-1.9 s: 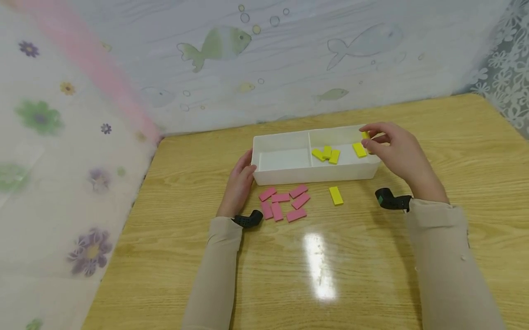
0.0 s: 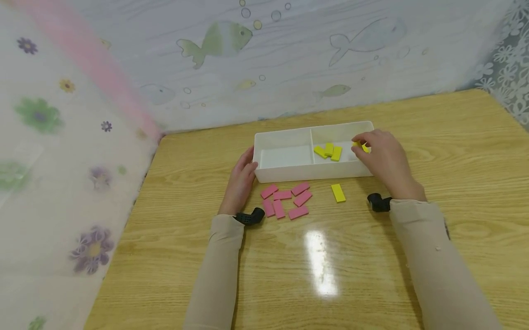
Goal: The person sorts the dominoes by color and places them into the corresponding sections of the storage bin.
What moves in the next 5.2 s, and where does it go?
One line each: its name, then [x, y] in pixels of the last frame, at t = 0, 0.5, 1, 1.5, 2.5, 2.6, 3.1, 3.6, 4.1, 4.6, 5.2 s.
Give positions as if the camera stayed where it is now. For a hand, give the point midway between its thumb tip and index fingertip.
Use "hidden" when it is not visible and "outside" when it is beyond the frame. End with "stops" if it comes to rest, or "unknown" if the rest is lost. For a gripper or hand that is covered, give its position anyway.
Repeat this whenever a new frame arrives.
right hand: [351, 146] [351, 148] [352, 147] [355, 142] [350, 153] [349, 156] [343, 164] [339, 174] [337, 184] [332, 191] [330, 196]

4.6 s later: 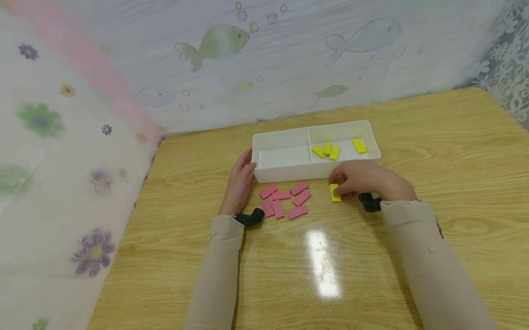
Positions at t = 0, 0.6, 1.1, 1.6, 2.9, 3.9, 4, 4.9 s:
yellow domino: [335, 192] [334, 199] [335, 196] [333, 195] [339, 167] [354, 144] [352, 144] [350, 151]
right hand: [330, 190] [328, 195] [328, 194] [324, 194] [330, 163] [354, 136] [353, 138] [349, 146]

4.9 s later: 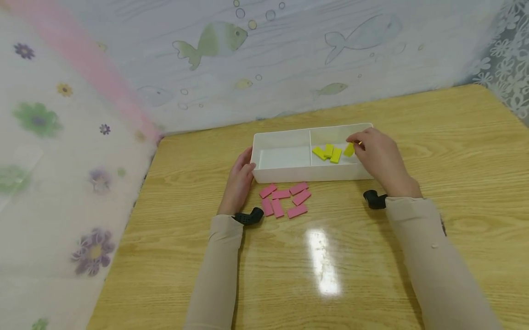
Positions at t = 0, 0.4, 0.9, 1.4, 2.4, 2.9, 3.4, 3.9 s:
right hand: [349, 144] [347, 146] [349, 145] [349, 145] [349, 138] [359, 132] [368, 128] [366, 132]

